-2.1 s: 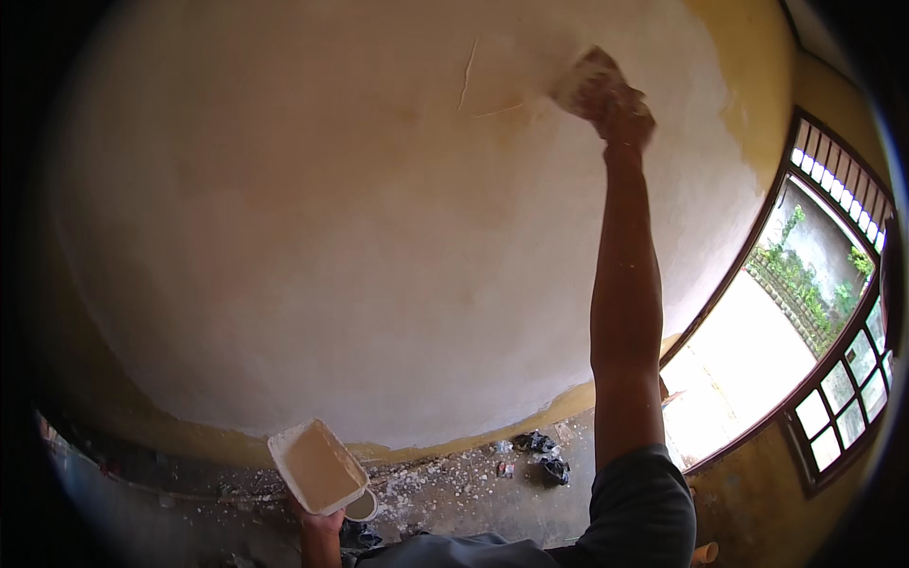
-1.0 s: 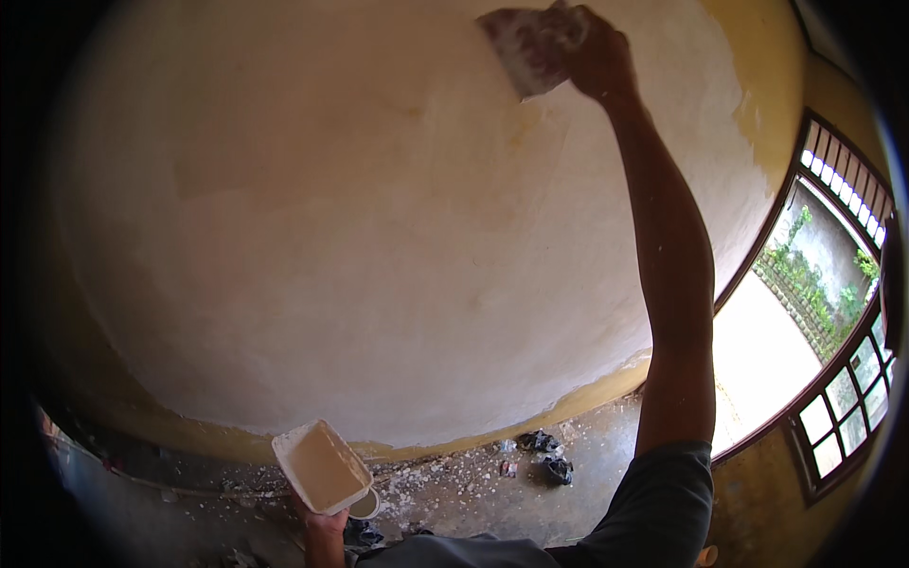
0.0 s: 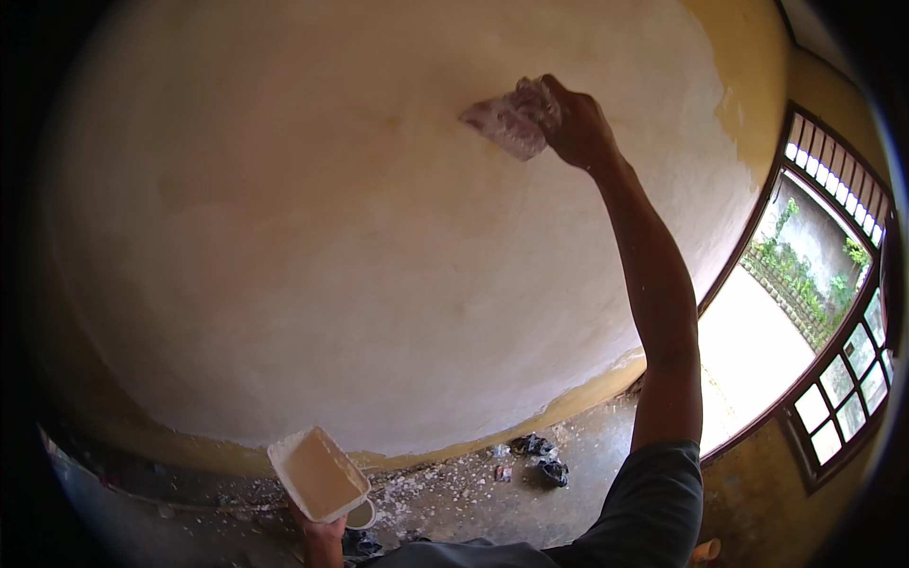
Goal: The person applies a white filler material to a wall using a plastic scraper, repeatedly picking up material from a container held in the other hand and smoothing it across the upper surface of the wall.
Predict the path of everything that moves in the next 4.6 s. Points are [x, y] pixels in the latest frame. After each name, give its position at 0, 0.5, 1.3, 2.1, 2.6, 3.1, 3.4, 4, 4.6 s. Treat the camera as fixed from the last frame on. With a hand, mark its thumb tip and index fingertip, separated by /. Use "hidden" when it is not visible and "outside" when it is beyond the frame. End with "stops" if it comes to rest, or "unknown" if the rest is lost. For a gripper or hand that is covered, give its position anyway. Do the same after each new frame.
red plastic scraper: [508, 122] [551, 91] [600, 49] [501, 264] [567, 42] [512, 285] [497, 311] [467, 358] [591, 83]
white rectangular filler container: [320, 474] [314, 476] [317, 476] [337, 472] [297, 478] [294, 478] [299, 476] [327, 478] [322, 464]
left hand: [287, 485]/[307, 467] [284, 491]/[303, 471] [285, 494]/[304, 473] [303, 476]/[325, 462] [266, 475]/[288, 464] [259, 477]/[282, 464] [267, 478]/[290, 465] [290, 488]/[313, 469] [287, 471]/[306, 452]
right hand: [529, 113]/[538, 88] [583, 88]/[585, 94] [625, 58]/[625, 50] [505, 276]/[505, 270] [578, 55]/[582, 40] [519, 312]/[522, 298] [582, 23]/[580, 9] [474, 378]/[473, 363] [624, 72]/[618, 72]

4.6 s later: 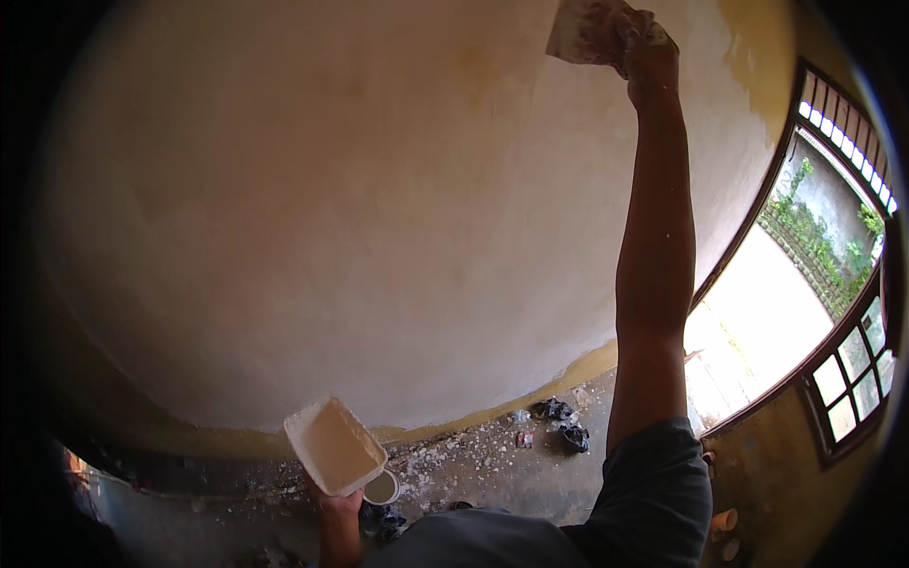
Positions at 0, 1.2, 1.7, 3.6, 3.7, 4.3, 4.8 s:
red plastic scraper: [584, 31] [391, 171] [565, 47] hidden hidden hidden [486, 291]
white rectangular filler container: [335, 447] [327, 462] [321, 462] [359, 447] [364, 446] [370, 444] [378, 445]
left hand: [301, 458]/[319, 437] [300, 471]/[312, 448] [290, 471]/[309, 453] [329, 447]/[349, 428] [332, 446]/[352, 427] [335, 455]/[350, 435] [366, 456]/[366, 437]
right hand: [619, 18]/[613, 19] [407, 158]/[418, 138] [575, 48]/[578, 48] outside [510, 45]/[495, 28] outside [477, 309]/[468, 296]

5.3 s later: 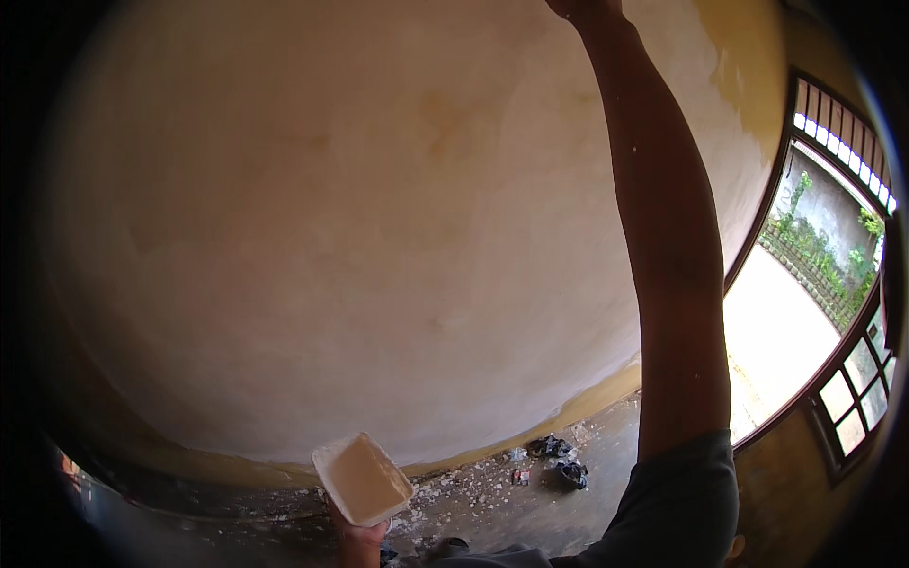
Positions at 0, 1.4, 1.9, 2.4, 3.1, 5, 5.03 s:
red plastic scraper: hidden [304, 486] [276, 504] [275, 502] [328, 477] outside outside
white rectangular filler container: [362, 480] [300, 496] [298, 497] [288, 498] [267, 486] hidden hidden
left hand: [344, 493]/[350, 472] [268, 479]/[300, 469] [266, 483]/[295, 471] [260, 484]/[287, 472] [238, 473]/[260, 462] unknown
right hand: outside [296, 474]/[306, 456] [274, 488]/[282, 472] [273, 484]/[280, 468] [344, 465]/[345, 458] outside outside

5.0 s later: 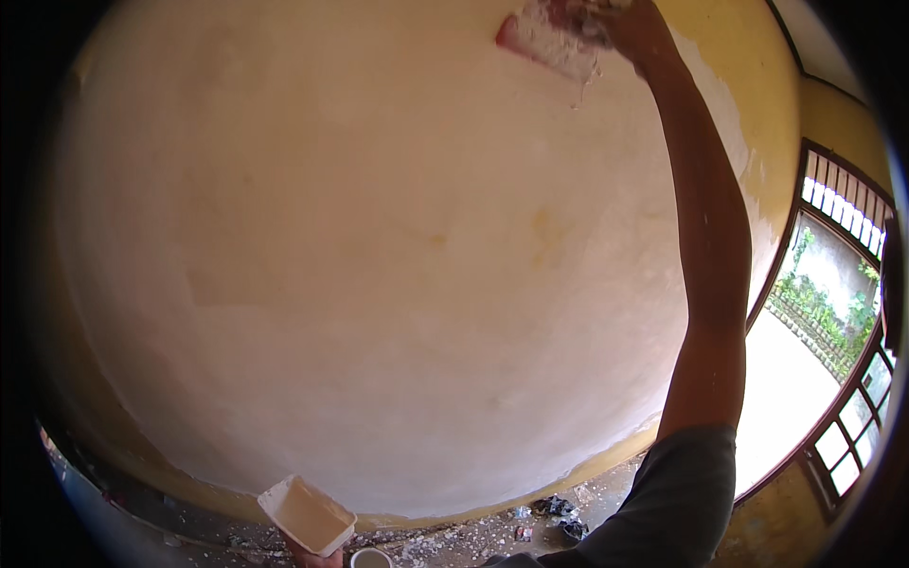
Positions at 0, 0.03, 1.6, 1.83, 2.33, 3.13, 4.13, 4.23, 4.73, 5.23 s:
red plastic scraper: [547, 40] [568, 10] [563, 118] [549, 100] [516, 62] [598, 68] [624, 192] [516, 332] [356, 511] [318, 533]
right hand: [576, 3]/[609, 24] outside/[614, 2] [617, 41]/[621, 44] outside outside [649, 26]/[672, 46] [683, 203]/[665, 197] [588, 334]/[573, 320] [375, 506]/[373, 482] [322, 520]/[330, 511]

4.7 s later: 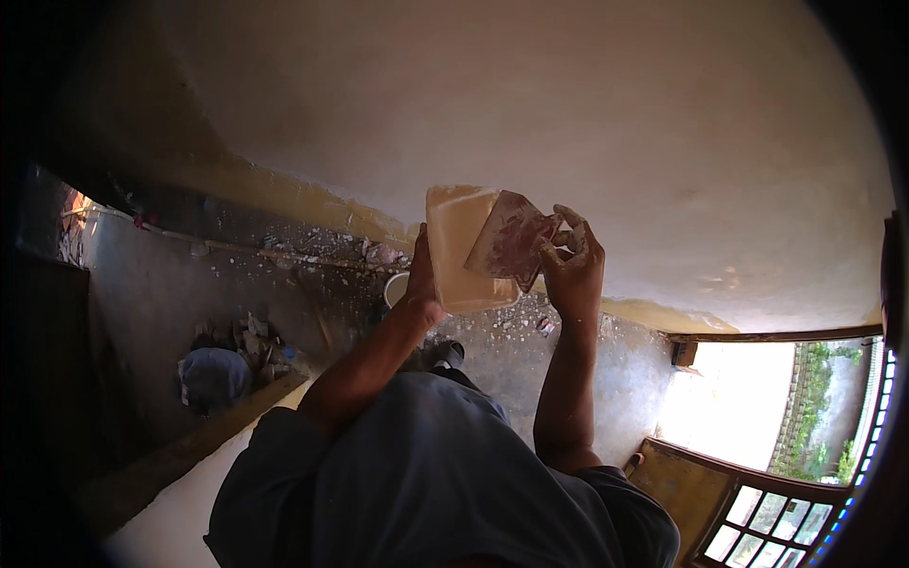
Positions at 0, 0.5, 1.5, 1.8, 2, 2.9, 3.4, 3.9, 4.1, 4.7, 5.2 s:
red plastic scraper: [508, 240] [446, 256] [464, 232] [418, 252] [464, 233] [444, 232] [409, 258] [419, 258] [456, 236] [507, 244] [833, 189]
white rectangular filler container: [467, 247] [451, 250] [438, 250] [452, 231] [433, 249] [421, 245] [426, 245] [430, 253] [430, 256] [408, 229] [386, 230]
left hand: [436, 223]/[478, 209] [419, 221]/[462, 222] [402, 227]/[448, 215] [398, 227]/[444, 218] [400, 223]/[446, 214] [390, 224]/[432, 212] [387, 226]/[434, 214] [393, 225]/[438, 220] [389, 223]/[439, 218] [367, 214]/[403, 202] [352, 210]/[386, 199]
right hand: [539, 244]/[547, 214] [466, 240]/[476, 230] [466, 249]/[478, 224] [433, 265]/[442, 233] [465, 234]/[481, 220] [447, 245]/[455, 220] [421, 250]/[439, 224] [430, 242]/[447, 225] [480, 229]/[480, 219] [537, 244]/[537, 235] [865, 244]/[850, 222]

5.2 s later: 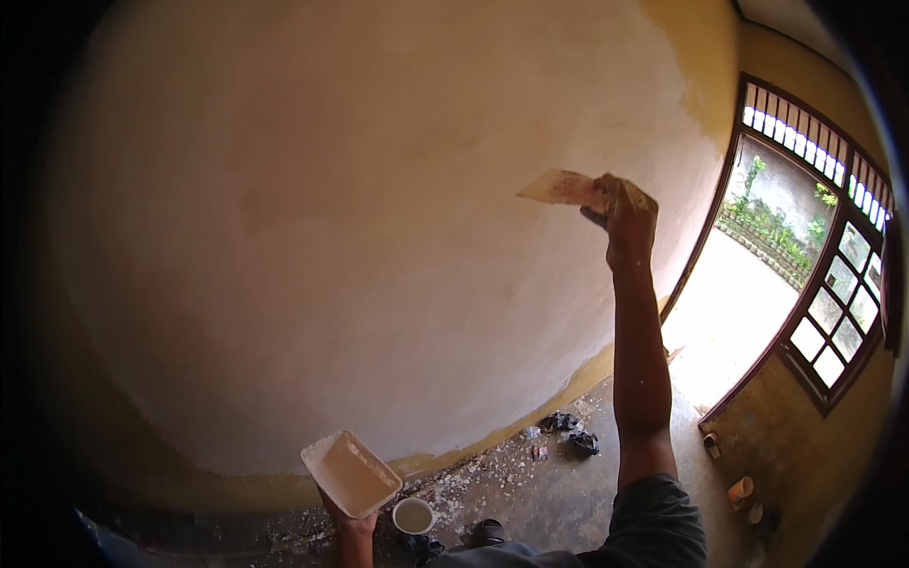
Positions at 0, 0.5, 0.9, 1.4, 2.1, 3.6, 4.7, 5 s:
red plastic scraper: [561, 189] [513, 24] [450, 5] [449, 54] outside outside outside [415, 9]
white rectangular filler container: [351, 474] [349, 470] [357, 462] [355, 462] [356, 461] [359, 456] [370, 457] [370, 463]
left hand: [319, 474]/[336, 455] [355, 486]/[326, 467] [334, 486]/[340, 457] [376, 493]/[348, 474] [353, 481]/[343, 463] [346, 456]/[336, 441] [350, 484]/[348, 456] [340, 492]/[343, 456]
right hand: [611, 178]/[592, 183] [558, 21]/[555, 21] outside [461, 22]/[480, 8] outside outside outside outside

